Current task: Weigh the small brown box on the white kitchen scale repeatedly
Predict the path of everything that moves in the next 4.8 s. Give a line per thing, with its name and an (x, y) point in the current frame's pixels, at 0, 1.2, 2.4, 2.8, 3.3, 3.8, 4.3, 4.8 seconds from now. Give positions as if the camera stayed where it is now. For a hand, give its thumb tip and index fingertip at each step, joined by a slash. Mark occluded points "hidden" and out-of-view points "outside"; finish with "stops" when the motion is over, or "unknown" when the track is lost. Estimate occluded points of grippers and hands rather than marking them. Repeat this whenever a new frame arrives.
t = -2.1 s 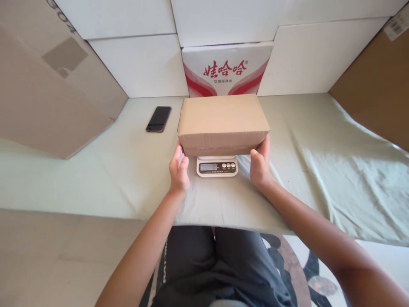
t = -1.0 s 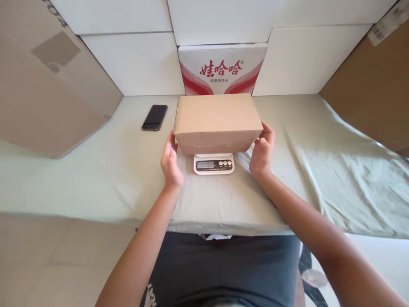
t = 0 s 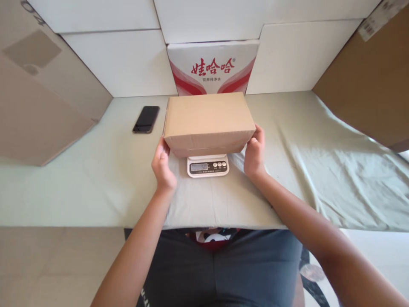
small brown cardboard box: (209, 125) (208, 124) (205, 102) (203, 104) (202, 102) (206, 81) (213, 122) (211, 125)
left hand: (162, 151)/(165, 134) (164, 153)/(164, 133) (164, 113)/(174, 106) (167, 113)/(173, 106) (175, 113)/(180, 106) (171, 117)/(167, 99) (177, 157)/(171, 134) (170, 155)/(168, 137)
right hand: (248, 138)/(249, 125) (246, 139)/(240, 124) (230, 108)/(232, 103) (226, 110)/(229, 103) (219, 119)/(222, 104) (226, 114)/(239, 89) (233, 150)/(243, 126) (236, 150)/(245, 127)

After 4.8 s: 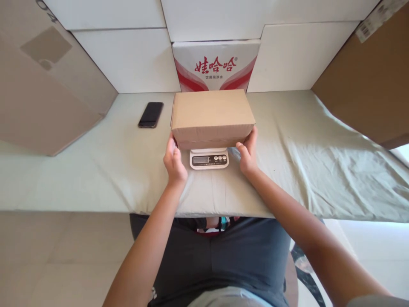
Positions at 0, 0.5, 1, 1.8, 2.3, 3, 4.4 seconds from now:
small brown cardboard box: (213, 120) (212, 120) (212, 120) (212, 119) (211, 120) (215, 99) (205, 100)
left hand: (175, 147)/(173, 131) (161, 145)/(162, 129) (153, 146)/(167, 127) (163, 146)/(170, 128) (168, 147)/(169, 128) unknown
right hand: (236, 144)/(245, 123) (267, 129)/(264, 123) (261, 127)/(256, 124) (253, 135)/(254, 118) (252, 135)/(246, 116) (257, 119)/(244, 99) (224, 110)/(224, 101)

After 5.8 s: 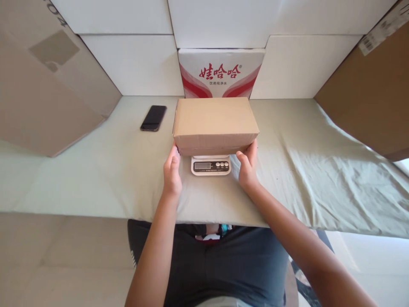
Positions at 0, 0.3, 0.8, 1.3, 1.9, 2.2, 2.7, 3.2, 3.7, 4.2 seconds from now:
left hand: (173, 156)/(178, 140) (171, 155)/(174, 138) (155, 156)/(164, 139) (155, 156)/(165, 139) (164, 152)/(171, 138) (167, 151)/(172, 139) (175, 149)/(178, 140) stops
right hand: (237, 152)/(244, 132) (240, 151)/(249, 130) (260, 141)/(261, 131) (259, 138)/(255, 133) (253, 137)/(250, 133) (252, 136)/(247, 137) (251, 139)/(249, 135) (252, 138)/(248, 137) (253, 138)/(247, 138) (253, 137)/(249, 143)

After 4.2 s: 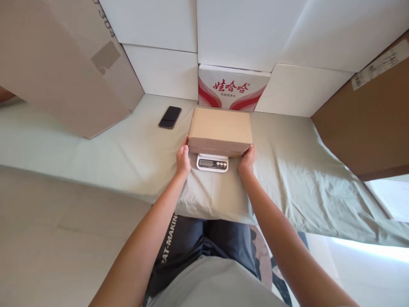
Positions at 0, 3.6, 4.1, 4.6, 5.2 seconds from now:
small brown cardboard box: (220, 132) (218, 117) stops
left hand: (185, 145)/(190, 139) (191, 120)/(197, 121) stops
right hand: (250, 145)/(245, 150) (238, 125)/(238, 119) stops

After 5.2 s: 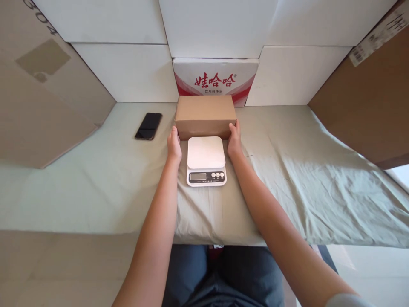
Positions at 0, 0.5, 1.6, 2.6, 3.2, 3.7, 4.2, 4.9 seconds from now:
small brown cardboard box: (206, 117) (206, 117) (203, 109) (208, 136) stops
right hand: (230, 124)/(230, 116) (230, 123)/(229, 116) (229, 122)/(233, 105) (234, 157)/(238, 134) (257, 149)/(260, 128) (262, 145)/(258, 130) (260, 146)/(250, 132) (243, 156)/(239, 138)

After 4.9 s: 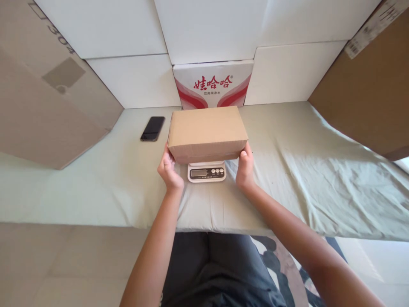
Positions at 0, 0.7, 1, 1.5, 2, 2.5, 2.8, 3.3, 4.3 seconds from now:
small brown cardboard box: (207, 135) (207, 102) (206, 112) (204, 115) (204, 115) (205, 104) (205, 127) (210, 133) (209, 133)
left hand: (162, 157)/(168, 143) (166, 121)/(180, 116) (170, 124)/(181, 119) (173, 123)/(181, 120) (170, 126)/(179, 122) (167, 122)/(175, 115) (164, 156)/(171, 141) (173, 161)/(175, 147) (160, 159)/(164, 144)
right hand: (240, 151)/(236, 134) (233, 119)/(235, 105) (228, 127)/(231, 116) (225, 127)/(227, 116) (227, 123)/(224, 115) (231, 121)/(229, 108) (233, 151)/(232, 131) (238, 153)/(236, 137) (247, 150)/(248, 134)

